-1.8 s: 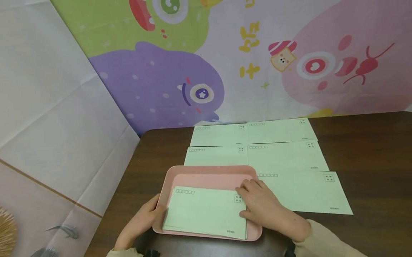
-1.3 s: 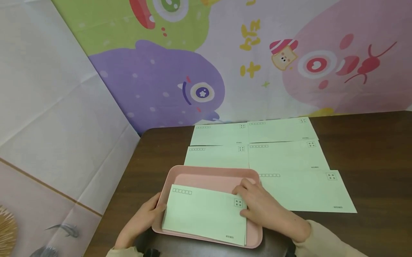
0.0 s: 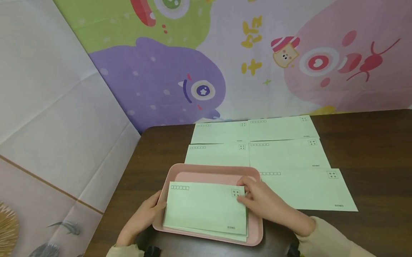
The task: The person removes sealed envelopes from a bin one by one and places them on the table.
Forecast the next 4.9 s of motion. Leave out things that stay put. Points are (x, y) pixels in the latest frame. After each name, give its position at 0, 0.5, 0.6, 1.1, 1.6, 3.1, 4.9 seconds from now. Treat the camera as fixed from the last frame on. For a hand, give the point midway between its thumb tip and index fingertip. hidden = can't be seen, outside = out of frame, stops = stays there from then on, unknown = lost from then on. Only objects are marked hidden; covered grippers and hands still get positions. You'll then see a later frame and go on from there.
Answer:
pale green envelope: (207, 208) (208, 201) (207, 201) (208, 197) (210, 194) (241, 197) (331, 196)
right hand: (233, 191) (237, 179) (238, 179) (241, 175) (243, 174) (265, 175) (349, 180)

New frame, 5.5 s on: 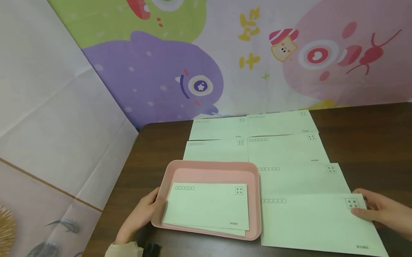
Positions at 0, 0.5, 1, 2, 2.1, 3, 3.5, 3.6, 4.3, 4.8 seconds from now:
pale green envelope: (319, 223) (318, 232) (314, 228) (313, 229) (313, 229) (293, 229) stops
right hand: (339, 204) (337, 211) (334, 209) (336, 208) (335, 212) (289, 195) (239, 188) (235, 189) (234, 198) (234, 198)

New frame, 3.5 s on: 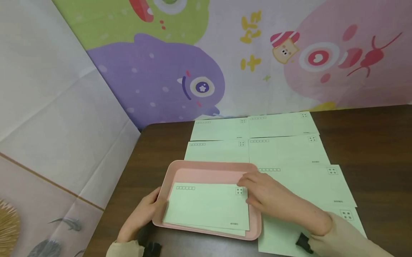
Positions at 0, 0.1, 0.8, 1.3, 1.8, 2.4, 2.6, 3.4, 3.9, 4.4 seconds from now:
pale green envelope: (209, 206) (209, 206) (208, 206) (209, 205) (208, 207) (206, 203) (205, 199) (213, 192) (224, 173) (254, 149)
right hand: (239, 188) (235, 189) (234, 198) (235, 198) (235, 195) (237, 189) (238, 187) (243, 163) (257, 146) (287, 128)

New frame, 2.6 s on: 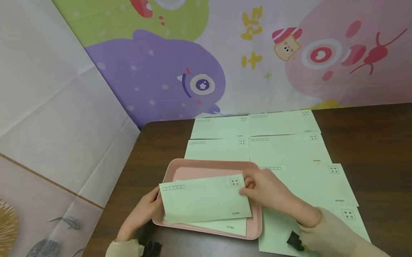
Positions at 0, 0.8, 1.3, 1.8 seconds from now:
pale green envelope: (205, 198) (213, 191) (224, 172) (255, 147)
right hand: (239, 186) (244, 162) (258, 145) (289, 126)

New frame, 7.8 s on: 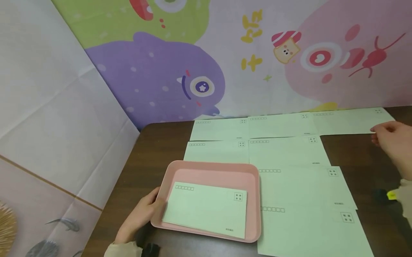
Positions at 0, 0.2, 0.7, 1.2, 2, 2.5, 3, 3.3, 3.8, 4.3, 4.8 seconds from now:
pale green envelope: (206, 209) (206, 209) (206, 209) (206, 209) (206, 209) (207, 209) (208, 204) (210, 200) (209, 197) (207, 190) (210, 189)
right hand: (360, 127) (345, 131) (280, 154) (245, 183) (236, 200) (237, 199) (238, 198) (239, 199) (236, 190) (237, 181) (240, 173)

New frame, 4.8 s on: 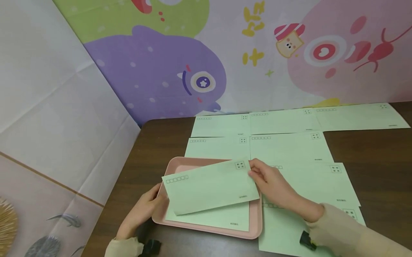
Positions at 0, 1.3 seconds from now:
pale green envelope: (211, 186) (257, 154)
right hand: (242, 170) (294, 142)

